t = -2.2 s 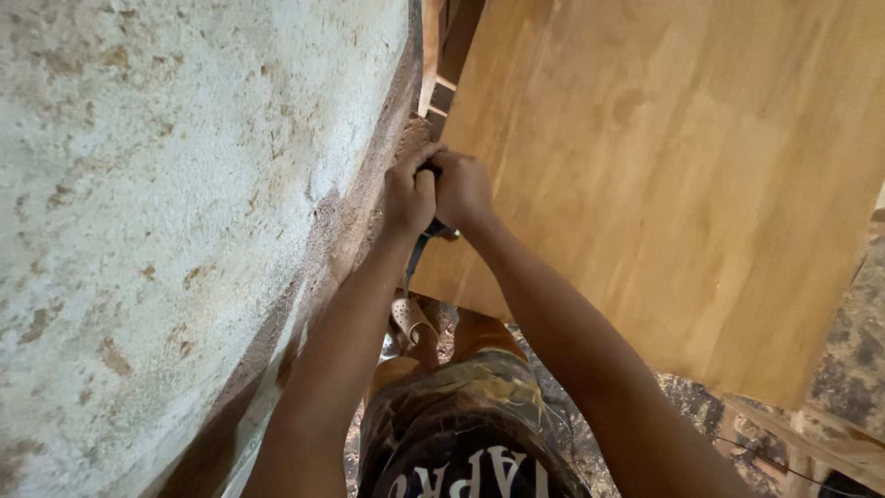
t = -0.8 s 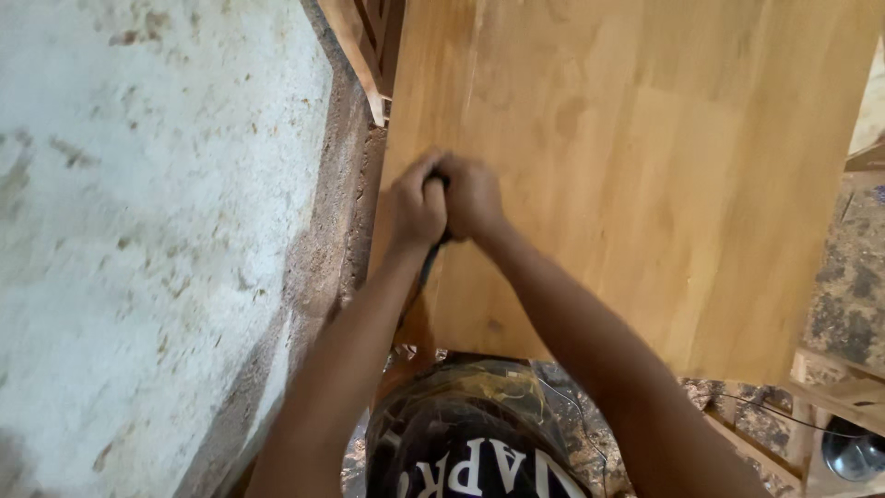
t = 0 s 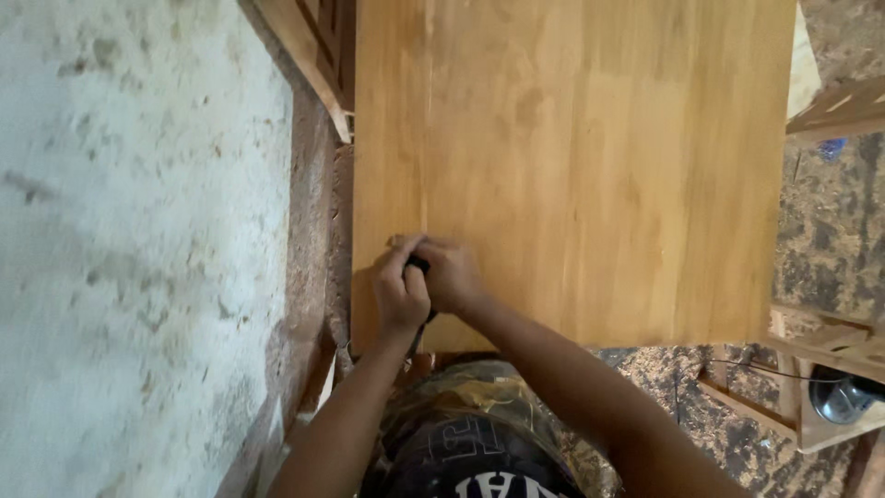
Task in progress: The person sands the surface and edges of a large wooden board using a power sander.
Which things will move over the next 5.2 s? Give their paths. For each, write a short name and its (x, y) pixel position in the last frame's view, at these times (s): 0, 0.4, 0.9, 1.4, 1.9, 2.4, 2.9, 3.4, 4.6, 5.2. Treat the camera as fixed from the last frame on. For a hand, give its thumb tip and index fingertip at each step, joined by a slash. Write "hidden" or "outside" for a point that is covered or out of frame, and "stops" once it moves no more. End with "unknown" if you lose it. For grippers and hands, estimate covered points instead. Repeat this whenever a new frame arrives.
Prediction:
blue corded power sander: (422, 281) (432, 116) outside outside (438, 81) outside outside (448, 91) outside (440, 142)
left hand: (410, 267)/(420, 238) (417, 88)/(423, 63) outside outside (419, 46)/(425, 26) outside outside (430, 50)/(435, 30) outside (420, 109)/(424, 86)
right hand: (404, 267)/(402, 245) (419, 93)/(414, 86) unknown

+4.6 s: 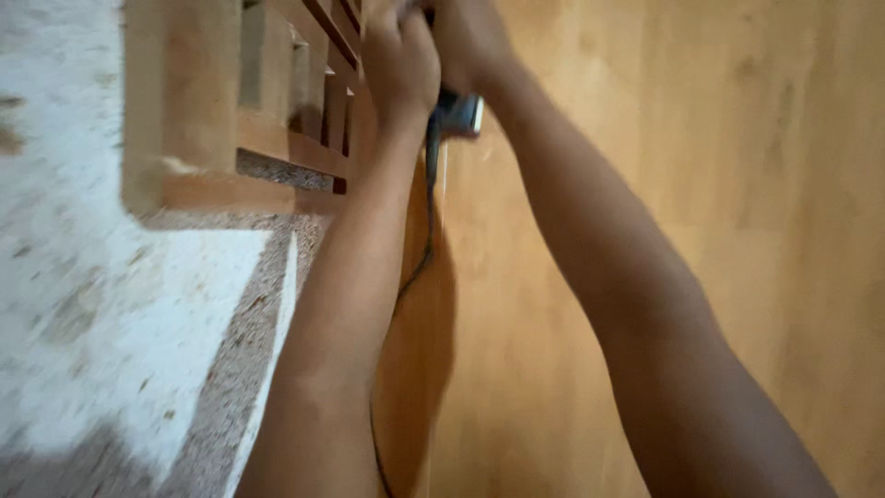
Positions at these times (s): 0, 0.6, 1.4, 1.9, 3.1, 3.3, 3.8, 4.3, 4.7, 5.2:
blue corded power sander: (447, 83) (436, 364) (488, 211) (508, 118) (544, 257) (548, 174) (528, 305) (512, 359) (517, 190) (522, 114)
left hand: (407, 4)/outside (409, 339)/(416, 303) (467, 170)/(475, 148) (481, 48)/(486, 55) (527, 223)/(533, 197) (529, 122)/(538, 105) (510, 273)/(513, 250) (497, 341)/(503, 302) (500, 144)/(507, 121) (500, 44)/(507, 38)
right hand: (416, 31)/(416, 17) (412, 336)/(403, 317) (465, 181)/(459, 163) (480, 92)/(475, 74) (520, 229)/(514, 212) (521, 139)/(519, 124) (503, 279)/(493, 259) (493, 340)/(485, 320) (493, 161)/(490, 149) (491, 69)/(496, 55)

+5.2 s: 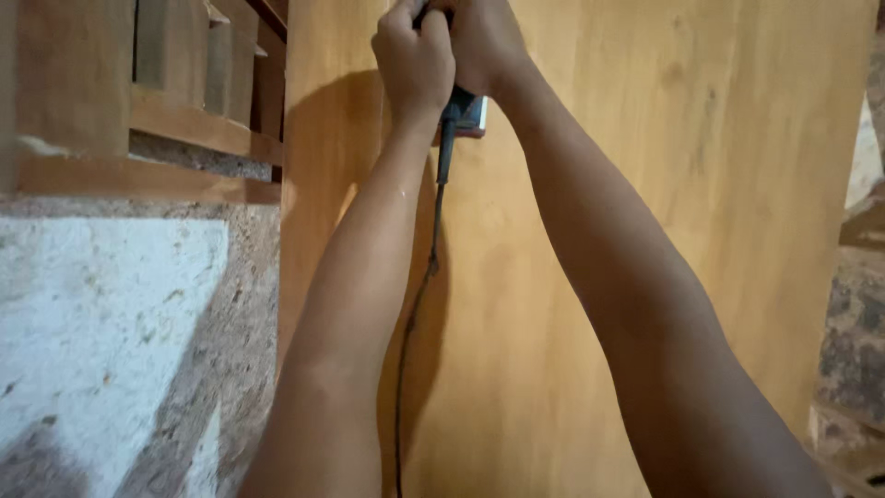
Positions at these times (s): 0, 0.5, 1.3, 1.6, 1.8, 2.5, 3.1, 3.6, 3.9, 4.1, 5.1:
blue corded power sander: (458, 86) (459, 277) (517, 287) (526, 196) (526, 204) (471, 415) (486, 157) (480, 138) (446, 269) (418, 377) (426, 121)
left hand: (430, 10)/(439, 5) (439, 244)/(446, 213) (504, 264)/(515, 226) (512, 154)/(524, 124) (511, 160)/(524, 129) (456, 399)/(465, 356) (469, 102)/(481, 76) (459, 81)/(476, 60) (424, 231)/(433, 200) (400, 352)/(408, 317) (402, 63)/(411, 48)
right hand: (426, 37)/(432, 24) (436, 249)/(429, 234) (498, 266)/(495, 249) (505, 160)/(503, 151) (505, 168)/(500, 156) (455, 391)/(448, 373) (460, 121)/(459, 109) (452, 94)/(448, 76) (421, 240)/(417, 223) (399, 348)/(392, 332) (399, 86)/(391, 75)

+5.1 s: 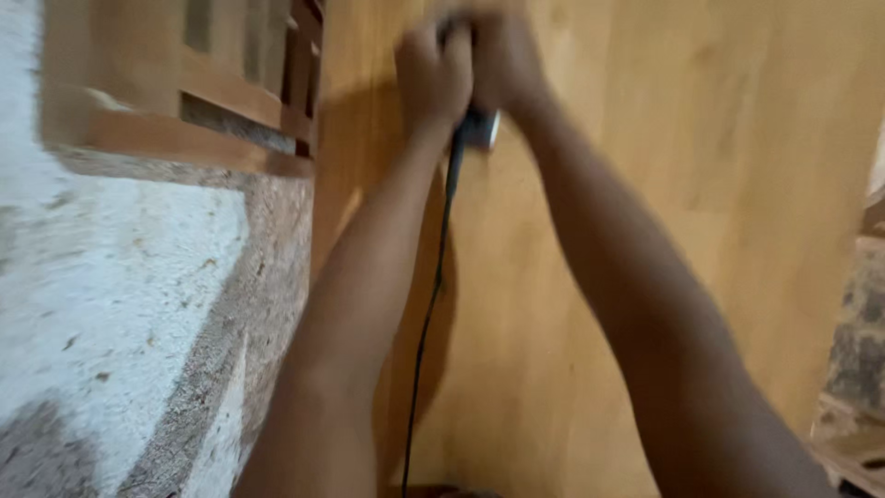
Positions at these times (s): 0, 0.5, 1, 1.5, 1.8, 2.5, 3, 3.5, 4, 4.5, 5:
blue corded power sander: (472, 94) (406, 86) (385, 395) outside outside (631, 267) (608, 401) outside outside outside outside
right hand: (448, 59)/(440, 49) (386, 32)/(378, 17) (369, 379)/(358, 361) outside outside (622, 238)/(618, 224) (610, 383)/(603, 362) outside outside outside outside

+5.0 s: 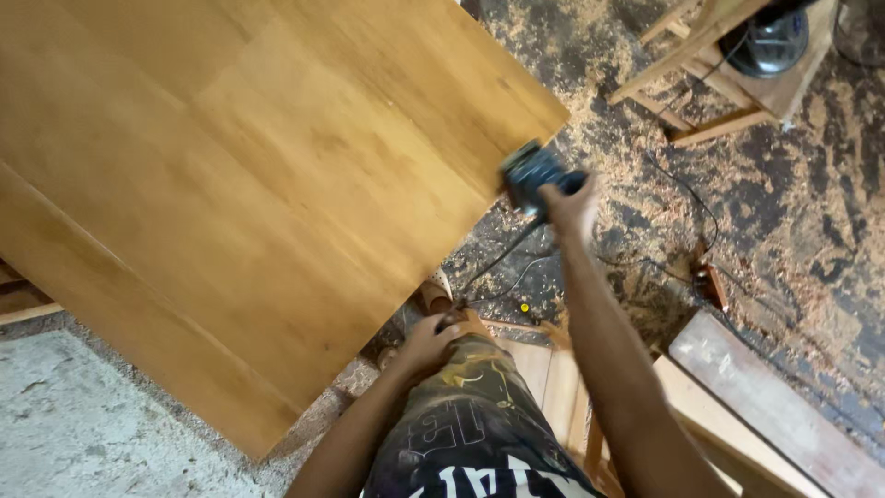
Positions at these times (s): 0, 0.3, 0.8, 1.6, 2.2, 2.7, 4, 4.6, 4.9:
blue corded power sander: (536, 178) (463, 250) (576, 139) (406, 321) outside (328, 425) (337, 392) (342, 430) (381, 378)
left hand: (457, 330)/(457, 331) (415, 367)/(410, 371) (496, 297)/(489, 285) (410, 412)/(403, 410) (379, 447)/(372, 447) (395, 452)/(384, 447) (389, 456)/(384, 449) (379, 476)/(372, 442) (376, 453)/(375, 431)
right hand: (547, 192)/(578, 172) (471, 270)/(502, 242) (592, 141)/(612, 132) (414, 335)/(433, 307) outside (337, 446)/(329, 429) (336, 416)/(341, 383) (352, 447)/(373, 416) (391, 402)/(414, 378)

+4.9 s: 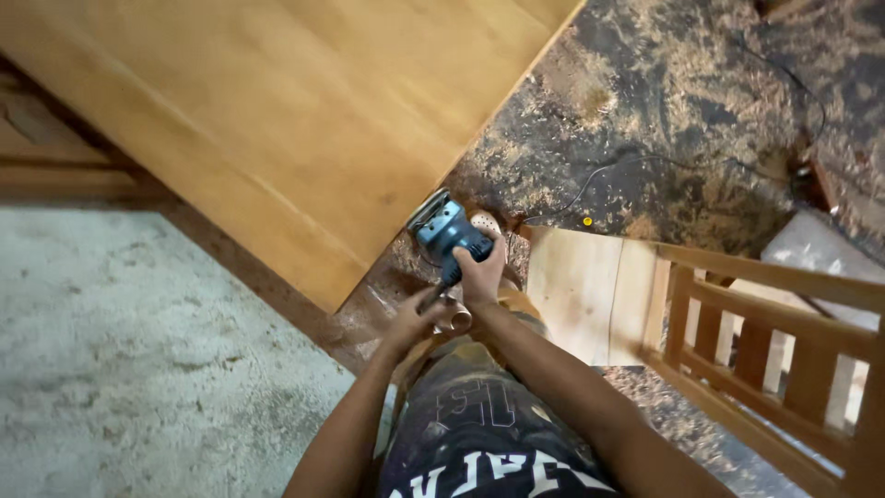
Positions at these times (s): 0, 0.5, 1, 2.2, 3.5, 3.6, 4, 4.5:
blue corded power sander: (447, 232) (423, 248) (450, 216) outside (587, 46) (606, 28) outside (620, 6)
left hand: (445, 307)/(443, 294) (408, 267)/(452, 263) (435, 241)/(476, 235) outside (614, 54)/(636, 45) (625, 41)/(647, 34) (643, 14)/(668, 4) (614, 40)/(647, 30)
right hand: (459, 250)/(481, 231) (435, 268)/(457, 241) (476, 210)/(475, 209) outside (606, 51)/(602, 51) (627, 29)/(622, 32) outside (649, 2)/(646, 1)

